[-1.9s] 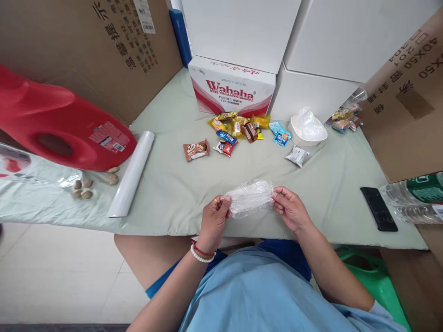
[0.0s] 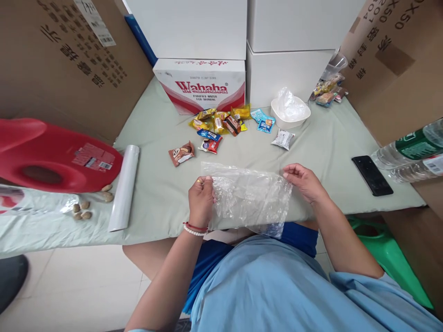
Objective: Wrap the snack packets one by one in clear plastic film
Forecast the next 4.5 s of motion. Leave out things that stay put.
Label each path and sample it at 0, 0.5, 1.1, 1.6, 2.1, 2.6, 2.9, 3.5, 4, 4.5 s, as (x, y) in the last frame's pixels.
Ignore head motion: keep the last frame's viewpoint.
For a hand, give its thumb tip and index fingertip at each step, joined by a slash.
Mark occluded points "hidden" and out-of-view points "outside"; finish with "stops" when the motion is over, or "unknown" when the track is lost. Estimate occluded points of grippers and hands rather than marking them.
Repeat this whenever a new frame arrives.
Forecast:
clear plastic film sheet: (248, 198) (238, 198) (245, 191) (255, 191) (246, 189) (247, 187) (251, 183) (241, 191) (237, 188) (236, 189)
left hand: (213, 174)/(213, 184) (208, 180)/(202, 184) (229, 193)/(230, 191) (220, 196)/(224, 196) (229, 190)/(224, 178) (227, 175)/(225, 166) (240, 173)/(242, 161) (219, 188)/(216, 178) stops
right hand: (282, 174)/(284, 171) (265, 215)/(256, 213) (273, 170)/(278, 174) (301, 174)/(304, 173) (255, 156)/(255, 157) (262, 183)/(255, 178) (269, 228)/(258, 212) (276, 196)/(275, 191) (267, 187)/(273, 191) (264, 205)/(272, 208)

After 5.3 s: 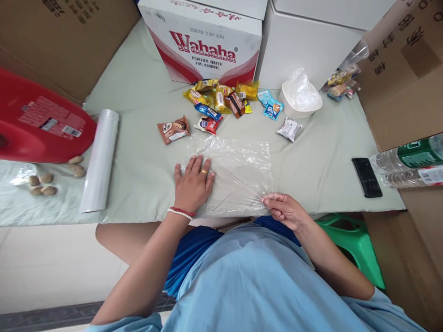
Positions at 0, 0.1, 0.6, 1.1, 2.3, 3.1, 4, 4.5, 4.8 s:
clear plastic film sheet: (233, 177) (232, 175) (243, 178) (238, 176) (235, 183) stops
dark brown snack packet: (235, 104) (235, 104) (235, 104) (235, 104) (232, 164) (227, 174) stops
dark blue snack packet: (208, 112) (208, 112) (208, 112) (208, 112) (208, 112) (227, 124) (236, 167) stops
left hand: (213, 174)/(212, 159) (212, 173)/(211, 160) (213, 171)/(212, 157) (214, 175)/(210, 158) (213, 174)/(208, 156) (213, 173)/(209, 156) (213, 173)/(209, 155) (210, 172)/(207, 155) (200, 171)/(198, 156)
right hand: (264, 201)/(264, 201) (264, 197)/(268, 203) (282, 188)/(283, 193) (265, 134)/(263, 138) (237, 174)/(227, 162) (226, 128)/(224, 129) (235, 176)/(227, 159) (245, 171)/(241, 166) (260, 214)/(255, 200)

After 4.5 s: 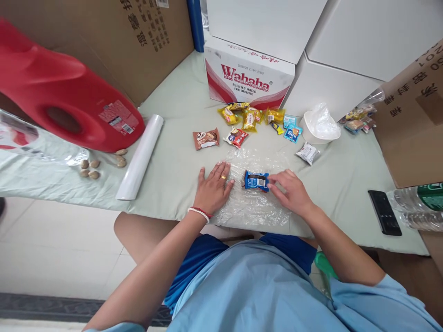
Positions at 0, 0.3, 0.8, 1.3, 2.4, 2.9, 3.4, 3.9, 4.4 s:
clear plastic film sheet: (253, 194) (253, 193) (255, 193) (257, 183) (255, 171) (254, 177) (241, 182) (255, 176) (253, 176)
dark blue snack packet: (256, 182) (256, 181) (256, 181) (256, 181) (261, 179) (256, 181) (250, 182) (251, 180) (246, 172)
left hand: (233, 181)/(231, 164) (224, 178)/(223, 164) (222, 226)/(231, 208) (218, 201)/(218, 203) (254, 180)/(256, 174) (251, 182)/(253, 187) unknown
right hand: (267, 185)/(262, 180) (275, 230)/(271, 215) (286, 219)/(282, 220) (292, 197)/(288, 199) (253, 155)/(251, 153) (261, 186)/(245, 176) (256, 188)/(241, 184) (249, 194)/(243, 189) (268, 175)/(268, 170)

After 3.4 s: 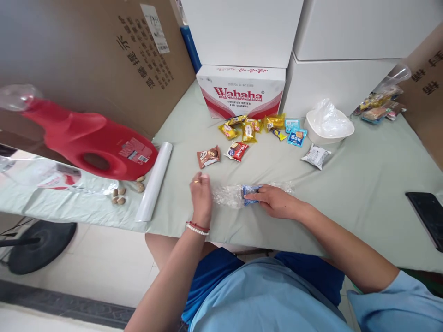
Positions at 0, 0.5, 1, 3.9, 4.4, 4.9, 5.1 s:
clear plastic film sheet: (242, 195) (254, 188) (256, 187) (384, 103) hidden hidden hidden
dark blue snack packet: (252, 195) (250, 194) (247, 185) hidden hidden hidden hidden
right hand: (258, 200)/(243, 197) (251, 207)/(246, 202) (272, 184)/(272, 179) (369, 105)/(380, 106) (385, 95)/(389, 95) (337, 120)/(343, 119) (334, 131)/(335, 129)

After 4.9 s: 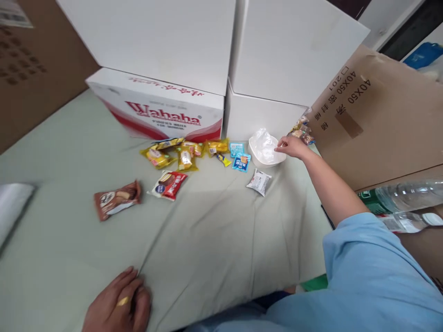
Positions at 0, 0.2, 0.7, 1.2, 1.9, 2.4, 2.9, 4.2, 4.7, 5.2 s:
clear plastic film sheet: (269, 148) (268, 151) (254, 205) (186, 302) (191, 317) (191, 321) (191, 301) (209, 277) (219, 272) (202, 270)
left hand: (143, 287)/(144, 282) (141, 287)/(145, 283) (138, 308)/(143, 305) (182, 300)/(180, 289) (159, 308)/(164, 315) (167, 298)/(175, 301) (194, 307)/(187, 289) (187, 284)/(178, 273) (183, 292)/(193, 281) (167, 260)/(180, 254)
right hand: (274, 149)/(279, 149) (273, 159)/(274, 157) (259, 202)/(264, 196) (209, 285)/(220, 272) (211, 294)/(220, 283) (217, 330)/(200, 311) (204, 292)/(210, 288) (245, 253)/(246, 250) (247, 243)/(244, 236) (215, 255)/(209, 257)

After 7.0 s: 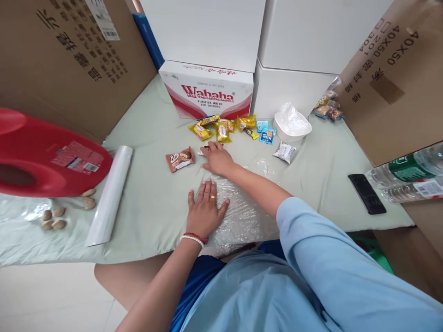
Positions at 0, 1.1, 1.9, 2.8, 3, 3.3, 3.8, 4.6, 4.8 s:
clear plastic film sheet: (239, 210) (239, 210) (239, 210) (239, 210) (247, 206) (249, 204) (245, 198) stops
red and white snack packet: (208, 149) (248, 193) (242, 196) (249, 195) stops
light blue snack sachet: (267, 136) (267, 136) (267, 136) (267, 136) (267, 136) (267, 136) (268, 136) (269, 145) (260, 150)
right hand: (205, 162)/(203, 148) (252, 199)/(239, 185) (244, 202)/(235, 188) (248, 203)/(241, 190) (248, 205)/(241, 192) (249, 206)/(242, 191) (274, 138)/(265, 134) (276, 141)/(271, 135) (268, 152)/(261, 149)

